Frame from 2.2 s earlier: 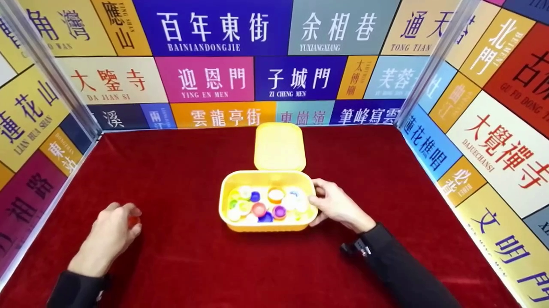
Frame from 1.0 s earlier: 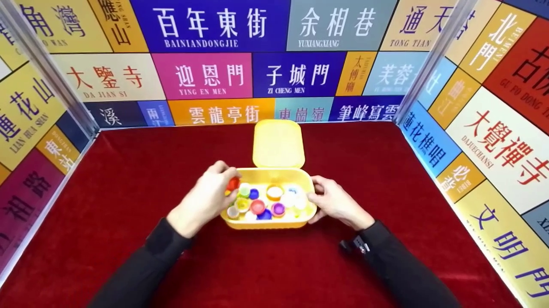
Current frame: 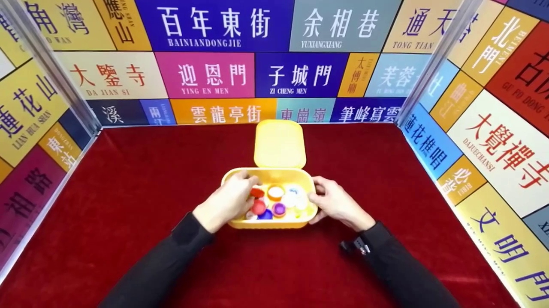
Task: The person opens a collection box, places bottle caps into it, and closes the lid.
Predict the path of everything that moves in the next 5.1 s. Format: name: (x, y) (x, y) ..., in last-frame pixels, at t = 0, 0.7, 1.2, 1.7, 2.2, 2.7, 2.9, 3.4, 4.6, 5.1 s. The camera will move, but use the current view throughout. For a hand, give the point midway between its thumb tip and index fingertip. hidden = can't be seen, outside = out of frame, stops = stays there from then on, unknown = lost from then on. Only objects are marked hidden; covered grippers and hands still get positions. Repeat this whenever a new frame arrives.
red bottle cap: (256, 192) (257, 193) (257, 193) (257, 193) (257, 193) (264, 190) (262, 189) (266, 187) (278, 188) (258, 193)
yellow plastic box: (269, 198) (269, 198) (269, 198) (269, 198) (268, 198) (276, 195) (272, 194) (275, 192) (285, 193) (264, 198)
left hand: (260, 187) (259, 188) (255, 185) (235, 176) (233, 189) (239, 186) (233, 186) (233, 186) (244, 188) (226, 190)
right hand: (310, 186) (310, 187) (310, 187) (310, 183) (312, 185) (319, 182) (314, 180) (316, 178) (326, 179) (306, 183)

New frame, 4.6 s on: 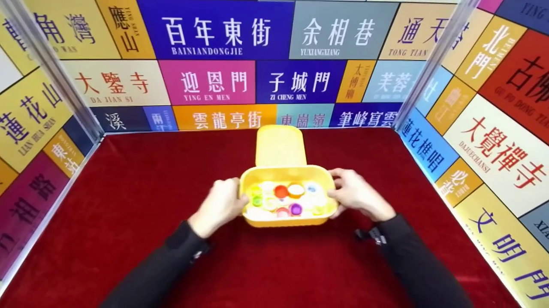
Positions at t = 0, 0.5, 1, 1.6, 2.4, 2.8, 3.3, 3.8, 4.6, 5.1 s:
red bottle cap: (280, 191) (260, 196) stops
yellow plastic box: (287, 196) (264, 198) stops
yellow plastic lid: (280, 148) (280, 148) (280, 148) (280, 148) (280, 149) (280, 148) (283, 143) (298, 123) (292, 131) (282, 134)
left hand: (247, 191) (229, 193) (228, 193) (230, 193) (229, 193) (229, 194) (229, 194) (228, 193) (247, 161) (256, 169)
right hand: (327, 182) (308, 187) (308, 186) (314, 150) (304, 155) (305, 154) (308, 156) (317, 142) (310, 157) (297, 162)

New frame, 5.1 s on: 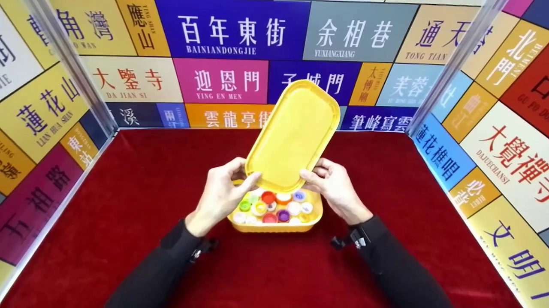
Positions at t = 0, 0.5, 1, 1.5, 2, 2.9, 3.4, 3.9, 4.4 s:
yellow plastic lid: (293, 136) (297, 155) (289, 162) (284, 170) (277, 182) (274, 199) stops
left hand: (266, 170) (255, 167) (252, 169) (238, 155) (238, 174) (237, 195) (237, 193) (276, 189) (276, 191)
right hand: (307, 164) (338, 142) (335, 152) (330, 158) (319, 169) (311, 184) (311, 185) (293, 184) (291, 189)

